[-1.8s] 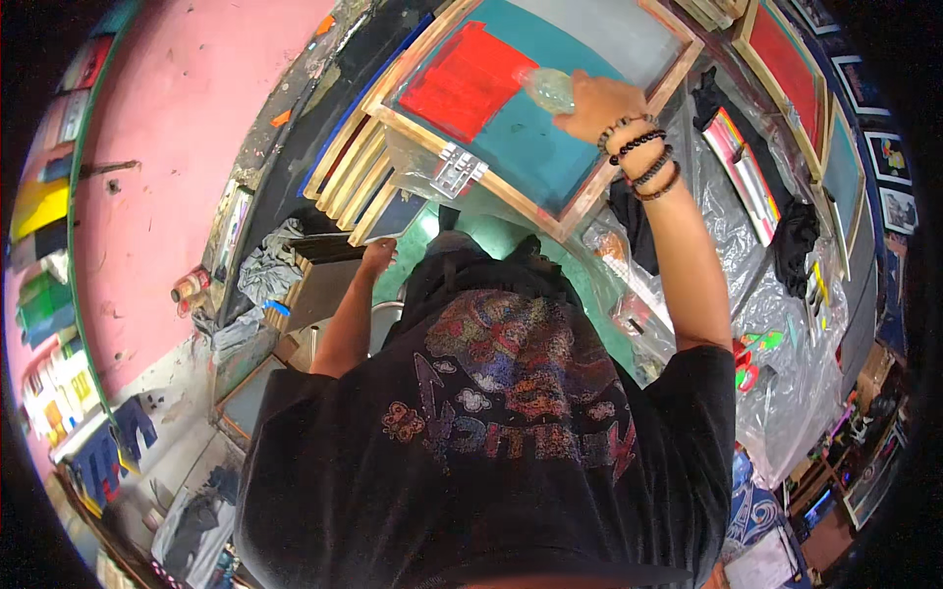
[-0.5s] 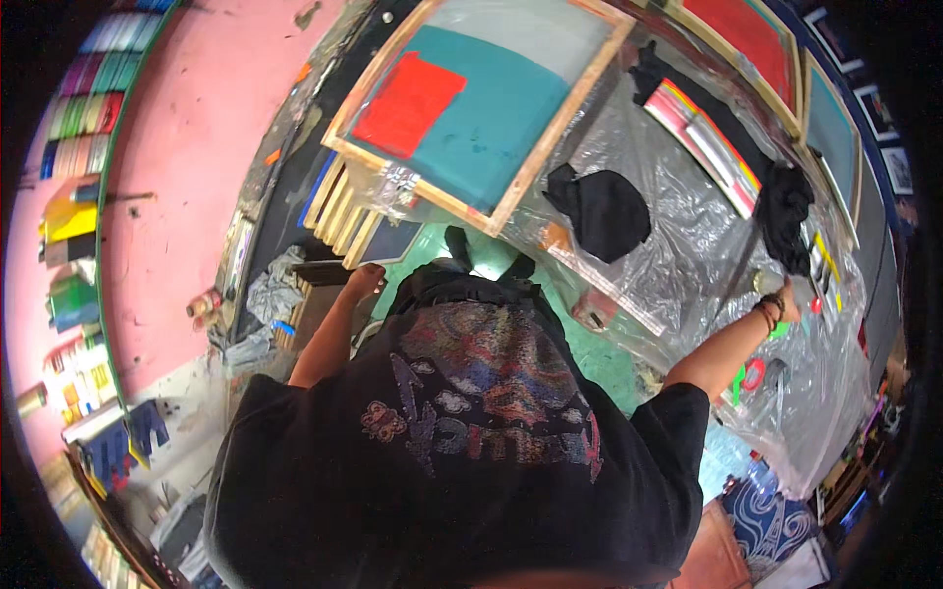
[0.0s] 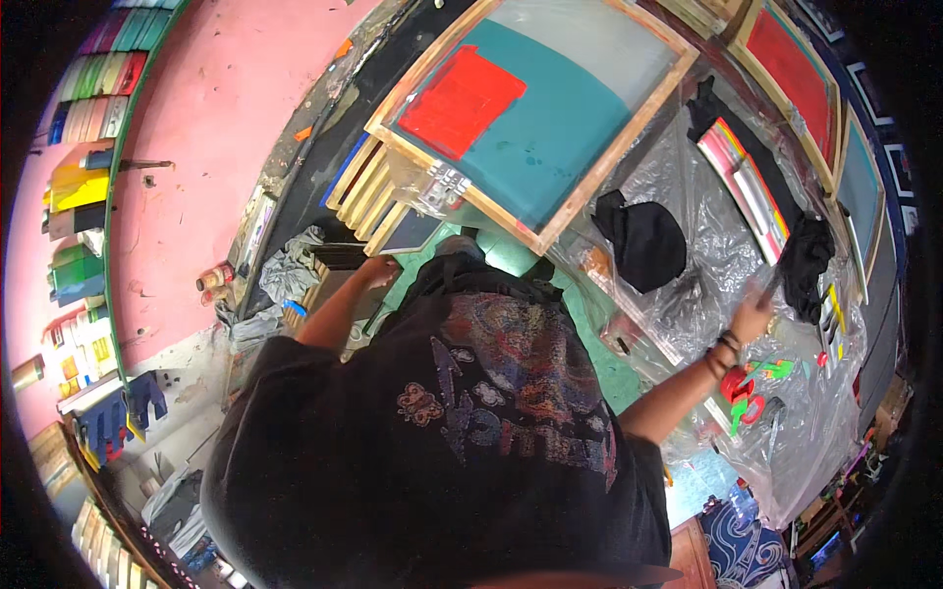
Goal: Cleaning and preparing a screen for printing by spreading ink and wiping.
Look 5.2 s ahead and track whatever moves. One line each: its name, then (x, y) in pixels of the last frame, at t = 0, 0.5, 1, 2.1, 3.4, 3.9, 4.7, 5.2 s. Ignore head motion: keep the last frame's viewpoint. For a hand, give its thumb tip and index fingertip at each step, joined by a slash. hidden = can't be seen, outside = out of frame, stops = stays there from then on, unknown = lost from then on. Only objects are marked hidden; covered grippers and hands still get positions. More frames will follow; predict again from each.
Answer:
small clear plastic bottle: (766, 302) (747, 278) stops
black wiping rag: (644, 241) (648, 242) (588, 157) (543, 141) (501, 148) (485, 128) (552, 99) (551, 100)
left hand: (395, 271)/(395, 273) (354, 155)/(358, 153) (400, 123)/(413, 119) (453, 119)/(452, 116) (450, 127)/(453, 101) (443, 98)/(469, 117) (391, 95)/(409, 96) (377, 118)/(380, 121)
right hand: (742, 275)/(762, 290) (658, 251)/(660, 250) (580, 138)/(596, 115) (532, 101)/(499, 98) (472, 147)/(485, 125) (453, 120)/(463, 95) (538, 90)/(531, 76) (543, 92)/(533, 83)

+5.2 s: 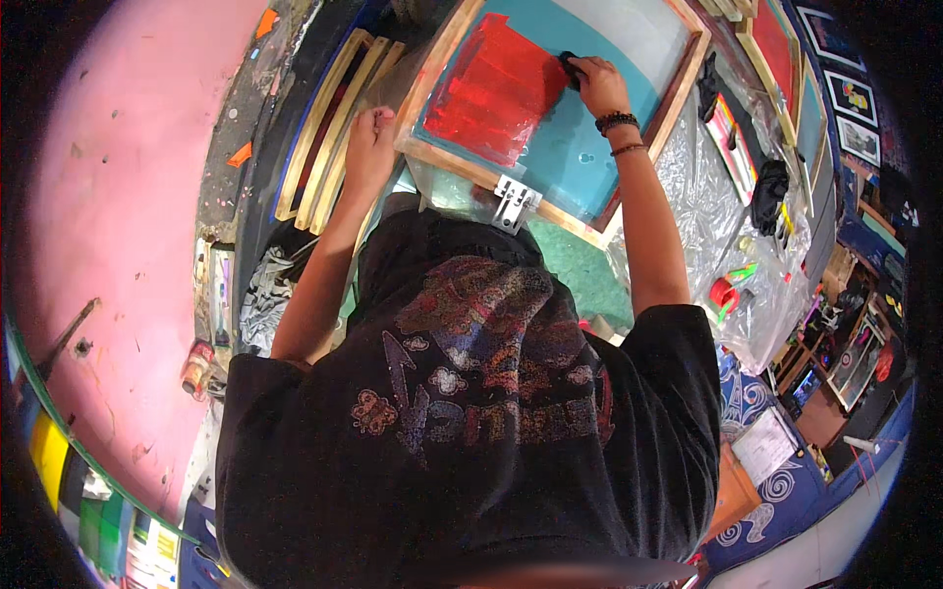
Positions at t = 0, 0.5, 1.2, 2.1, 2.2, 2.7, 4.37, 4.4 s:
black wiping rag: (570, 68) (525, 115) (559, 57) (555, 61) (546, 51) (519, 81) (478, 71) (483, 68)
left hand: (390, 113)/(385, 112) (402, 108)/(394, 110) (408, 104)/(402, 106) stops
right hand: (583, 72)/(569, 58) (547, 131)/(529, 116) (569, 77)/(555, 61) (557, 84)/(543, 69) (553, 69)/(541, 54) (545, 86)/(527, 73) (514, 59)/(493, 52) (516, 62)/(495, 55)

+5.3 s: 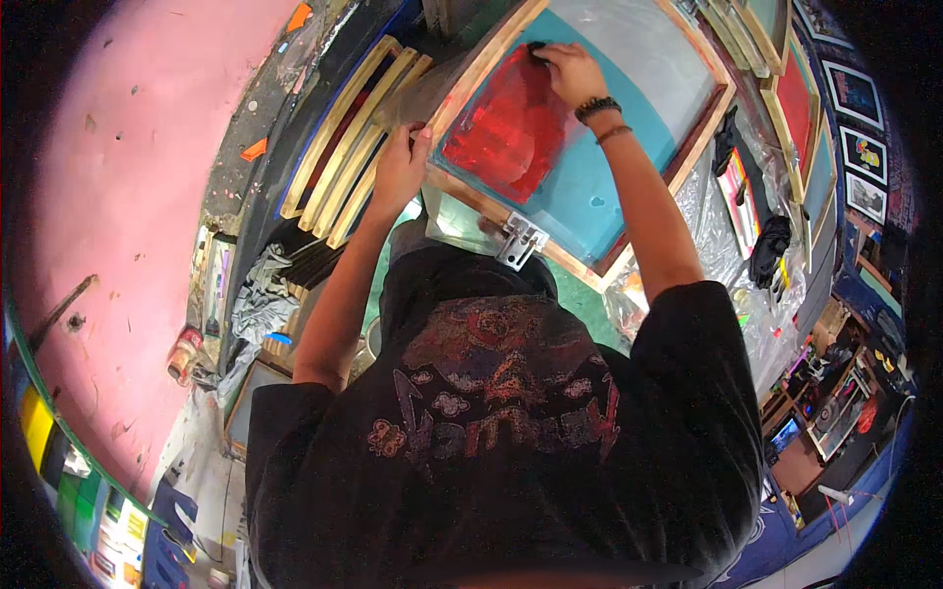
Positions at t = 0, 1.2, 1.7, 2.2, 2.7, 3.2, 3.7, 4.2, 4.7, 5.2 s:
black wiping rag: (536, 53) (514, 67) (505, 93) (491, 103) (466, 122) (466, 128) (491, 137) (489, 158) (496, 157) (527, 157)
right hand: (543, 73)/(524, 61) (524, 92)/(503, 86) (513, 108)/(498, 103) (510, 107)/(493, 97) (494, 143)/(472, 132) (477, 150)/(465, 143) (499, 167)/(485, 154) (509, 180)/(489, 173) (522, 185)/(502, 181) (545, 184)/(531, 183)

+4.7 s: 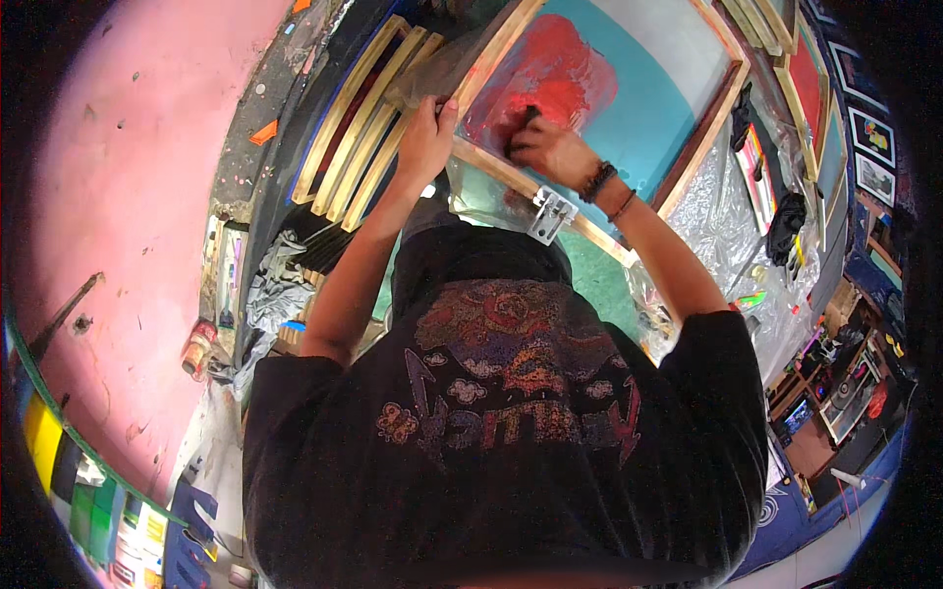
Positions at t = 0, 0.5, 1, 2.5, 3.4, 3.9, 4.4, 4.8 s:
black wiping rag: (522, 130) (553, 130) (548, 153) (499, 101) (522, 128) (601, 81) (605, 76) (565, 143)
right hand: (549, 159)/(528, 154) (572, 158)/(557, 157) (577, 165)/(566, 163) (526, 112)/(507, 101) (546, 142)/(536, 125) (604, 96)/(600, 82) (607, 91)/(602, 77) (574, 150)/(568, 136)

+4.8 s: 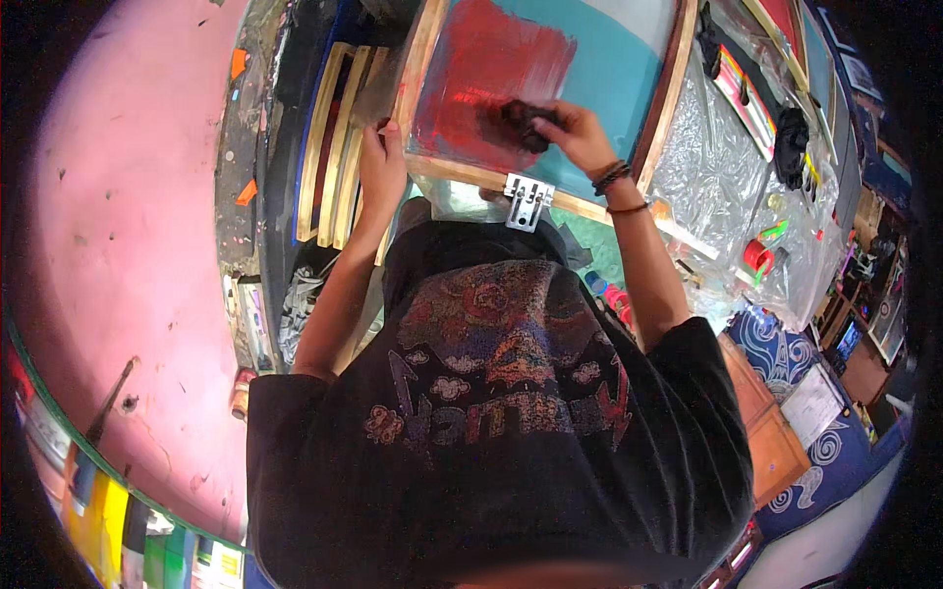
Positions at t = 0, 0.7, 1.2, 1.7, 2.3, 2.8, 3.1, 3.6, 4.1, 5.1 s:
black wiping rag: (526, 122) (529, 107) (540, 62) (516, 154) (518, 160) (522, 72) (508, 116) (485, 146) (473, 120) outside
right hand: (536, 127)/(528, 115) (542, 120)/(537, 106) (560, 66)/(553, 49) (541, 162)/(523, 149) (539, 166)/(525, 152) (539, 82)/(527, 69) (530, 114)/(508, 103) (509, 157)/(485, 147) (493, 123)/(472, 109) (495, 7)/outside

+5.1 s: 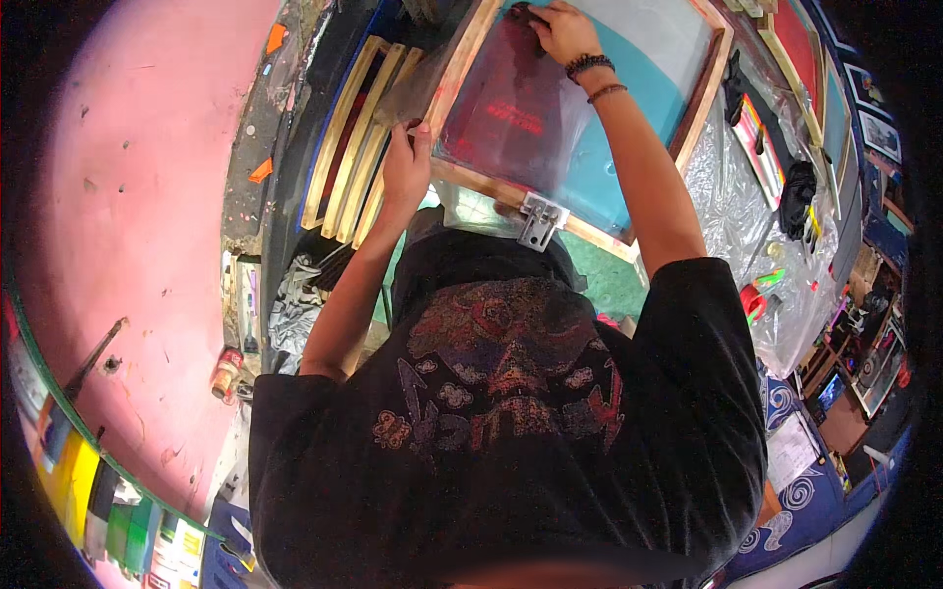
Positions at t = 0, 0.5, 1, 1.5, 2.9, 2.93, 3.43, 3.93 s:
black wiping rag: (520, 18) (487, 69) (464, 127) (555, 53) (502, 38) (490, 53) (447, 136) (450, 135)
right hand: (531, 27)/(527, 14) (501, 79)/(490, 64) (475, 133)/(472, 116) (561, 51)/(570, 49) (515, 46)/(510, 30) (503, 62)/(495, 43) (464, 145)/(447, 134) (463, 145)/(453, 133)

